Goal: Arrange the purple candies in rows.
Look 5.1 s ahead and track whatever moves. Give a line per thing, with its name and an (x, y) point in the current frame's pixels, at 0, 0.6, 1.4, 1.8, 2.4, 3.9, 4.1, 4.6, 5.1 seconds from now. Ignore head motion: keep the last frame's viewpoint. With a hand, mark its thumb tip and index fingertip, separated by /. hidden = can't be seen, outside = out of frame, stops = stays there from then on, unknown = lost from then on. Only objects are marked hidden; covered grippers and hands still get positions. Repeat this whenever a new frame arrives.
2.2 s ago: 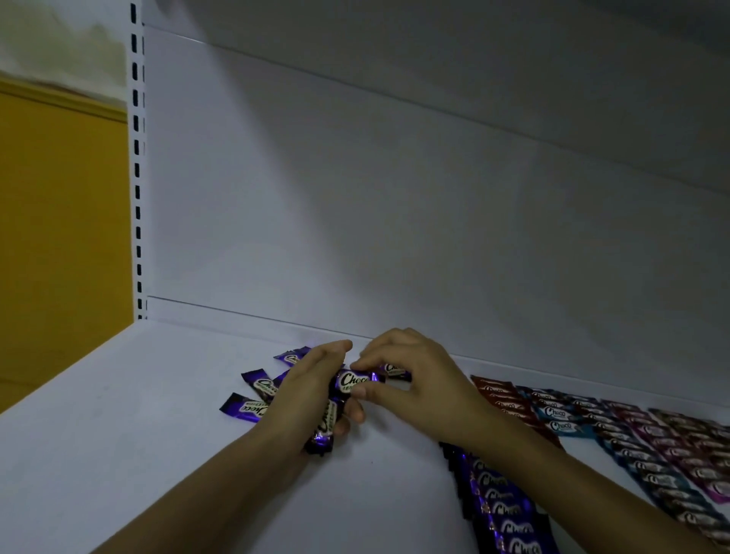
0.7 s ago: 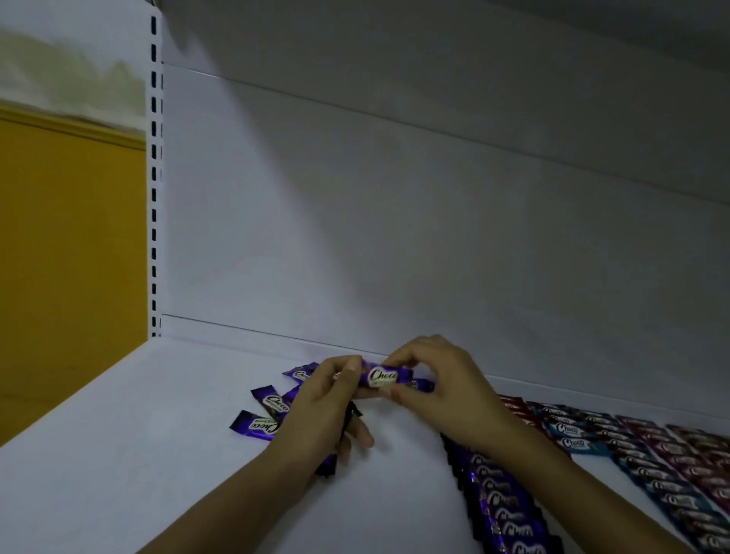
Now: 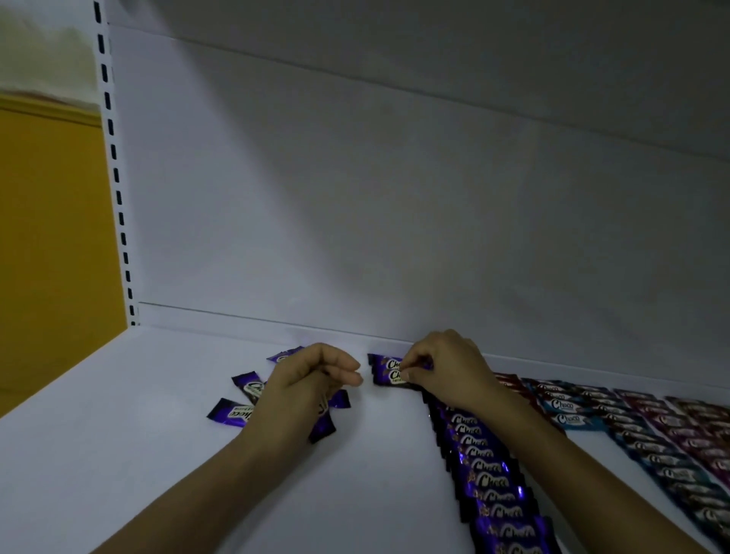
purple Choco candy: (323, 420) (321, 386) (372, 319) (396, 380) (396, 382) stops
purple Choco candy: hidden hidden (326, 397) (326, 397) (326, 397) (293, 426) (299, 415) hidden hidden
purple Choco candy: hidden hidden hidden hidden hidden (248, 439) (248, 439) (261, 428) (281, 426)
bunch of purple candies: (251, 395) (251, 395) (251, 395) (251, 395) (289, 371) (221, 353) (205, 350) (190, 348) (224, 358)
left hand: (318, 384)/(354, 374) (327, 331)/(341, 330) (344, 349)/(347, 341) (346, 400)/(314, 347) (340, 391)/(313, 337) (269, 334)/(273, 345) (257, 324)/(263, 333) (249, 326)/(252, 338) (263, 338)/(265, 347)
right hand: (399, 369)/(397, 366) (344, 376)/(360, 381) (370, 317)/(363, 314) (393, 378)/(387, 367) (389, 370)/(387, 362) (284, 422)/(304, 405) (296, 413)/(313, 405) (262, 433)/(283, 412) (280, 427)/(296, 417)

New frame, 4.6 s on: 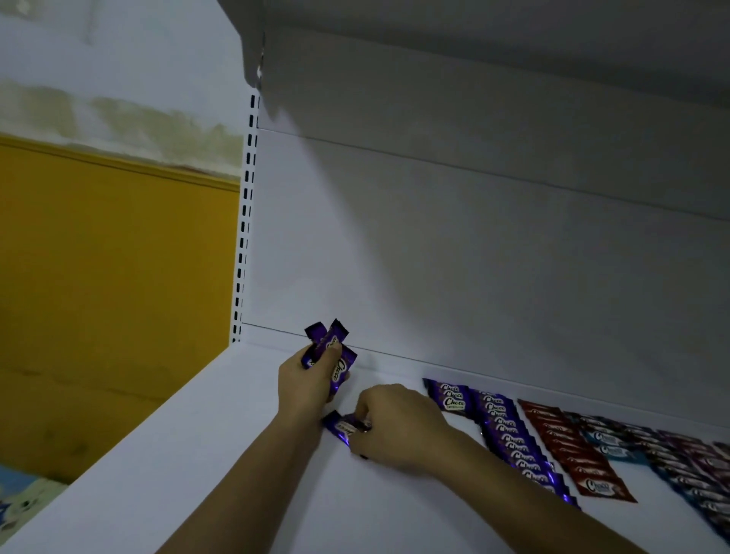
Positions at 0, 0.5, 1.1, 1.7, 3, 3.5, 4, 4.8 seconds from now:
purple Choco candy: hidden hidden (407, 366) (407, 386) (447, 404) (450, 402) (450, 402) hidden
purple Choco candy: (344, 428) (360, 428) (377, 397) (383, 462) (383, 462) (451, 418) (446, 444) (451, 411)
bunch of purple candies: (330, 352) (345, 360) (366, 368) (362, 370) (396, 386) stops
left hand: (338, 345)/(341, 354) (348, 355)/(350, 362) (374, 370)/(383, 379) (367, 368)/(377, 372) (412, 378)/(404, 381) (412, 380)/(404, 378) (411, 378)/(403, 378) (412, 389)/(400, 388)
right hand: (350, 430)/(362, 416) (362, 427)/(372, 422) (388, 359)/(394, 369) (404, 391)/(399, 389) (444, 412)/(435, 406) (445, 416)/(455, 413) (457, 428)/(445, 421) (449, 404)/(451, 392)

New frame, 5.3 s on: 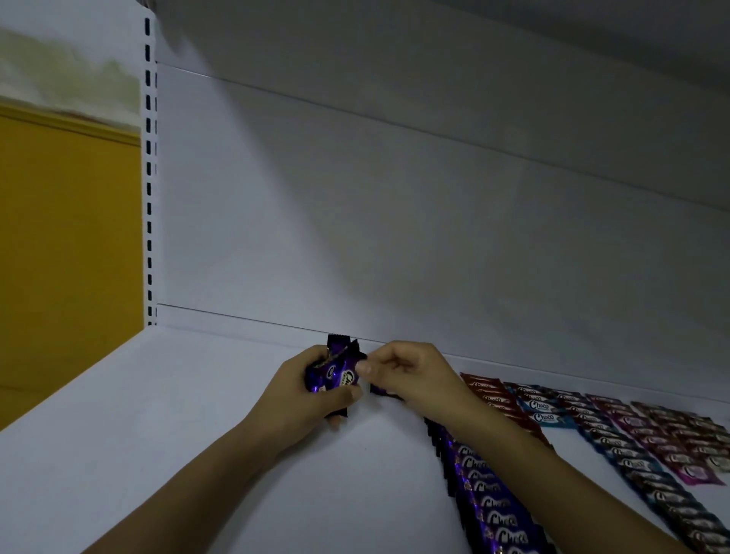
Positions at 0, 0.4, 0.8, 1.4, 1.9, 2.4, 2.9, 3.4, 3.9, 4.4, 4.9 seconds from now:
bunch of purple candies: (335, 370) (330, 369) (331, 370) (330, 370) (331, 371) (331, 370) (333, 371) (339, 386) (303, 357) (322, 365) (324, 363)
purple Choco candy: (347, 371) (378, 353) (378, 418) (375, 413) (387, 403) (393, 398) (396, 397) (395, 394) (395, 394) (395, 394) hidden
purple Choco candy: hidden hidden hidden hidden hidden hidden hidden (359, 375) (383, 412) (388, 419) (397, 406)
left hand: (357, 390)/(352, 372) (341, 359)/(346, 364) (344, 359)/(349, 360) (344, 356)/(349, 359) (343, 357)/(346, 362) (344, 358)/(347, 364) (346, 363)/(351, 362) (364, 386)/(368, 379) (316, 342)/(320, 351) (336, 355)/(336, 363) (339, 366)/(337, 354)
right hand: (354, 365)/(360, 374) (380, 342)/(386, 348) (377, 402)/(369, 393) (378, 407)/(380, 420) (389, 403)/(387, 392) (394, 391)/(394, 363) (395, 389)/(395, 375) (372, 370)/(377, 379) (404, 407)/(391, 404) (395, 430)/(395, 413) (400, 419)/(404, 397)

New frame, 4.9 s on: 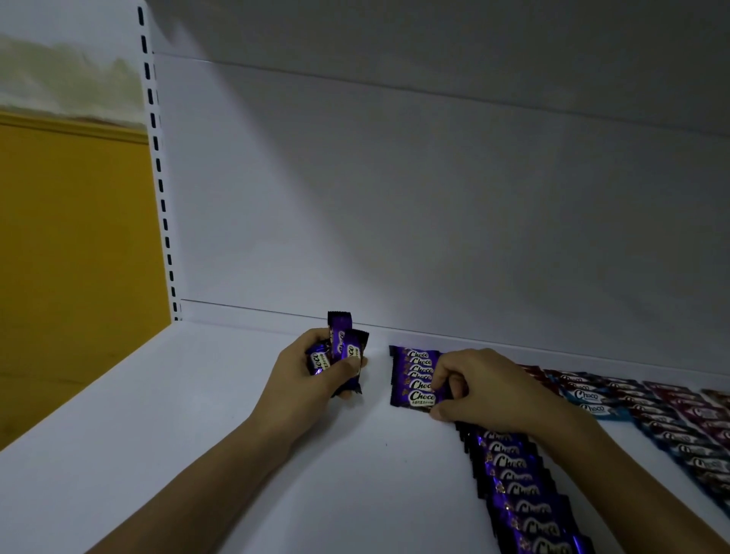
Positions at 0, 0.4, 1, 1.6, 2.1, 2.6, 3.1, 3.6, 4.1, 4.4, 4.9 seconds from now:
bunch of purple candies: (339, 354) (348, 358) (356, 362) (347, 358) (350, 366) (352, 374) (344, 389) (351, 374) hidden hidden hidden
purple Choco candy: hidden (366, 360) (403, 358) (424, 410) (427, 407) (427, 407) hidden hidden hidden hidden hidden
purple Choco candy: hidden (348, 344) (368, 358) (357, 352) (376, 357) (407, 375) (425, 417) (428, 417) (428, 417) hidden hidden
purple Choco candy: hidden hidden hidden hidden hidden hidden hidden (352, 374) (401, 360) (427, 414) (430, 429)
purple Choco candy: hidden hidden hidden hidden hidden hidden hidden hidden (338, 381) (350, 399) (337, 371)
left hand: (355, 358)/(353, 345) (366, 360)/(363, 353) (393, 389)/(382, 368) (356, 357)/(361, 364) (374, 371)/(369, 369) (368, 380)/(369, 369) (356, 389)/(370, 375) (364, 395)/(374, 324) (368, 368)/(388, 364) (392, 393)/(405, 398) (361, 380)/(364, 335)
right hand: (424, 412)/(429, 388) (424, 406)/(430, 387) (410, 344)/(404, 358) (422, 408)/(424, 401) (411, 364)/(422, 378) (411, 383)/(410, 379) (426, 421)/(425, 407) (395, 356)/(408, 369) (407, 354)/(408, 354) (418, 412)/(417, 405) (417, 427)/(422, 416)

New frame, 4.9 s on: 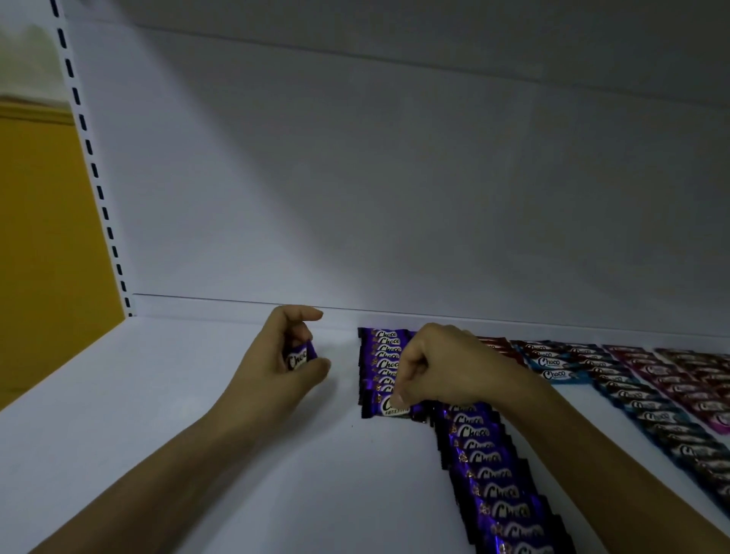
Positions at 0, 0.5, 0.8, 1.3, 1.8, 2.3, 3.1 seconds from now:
purple Choco candy: (300, 356) (337, 384) (351, 378) (396, 414) stops
left hand: (324, 363)/(324, 318) (364, 392)/(363, 324) (370, 378)/(350, 372) (380, 431)/(354, 354) (391, 440)/(371, 362) (345, 381)/(349, 349) (354, 332)/(349, 328)
right hand: (382, 405)/(388, 394) (338, 366)/(339, 371) (372, 372)/(362, 372) (400, 413)/(402, 406) (396, 412)/(410, 397) (405, 348)/(408, 349) (424, 317)/(425, 312)

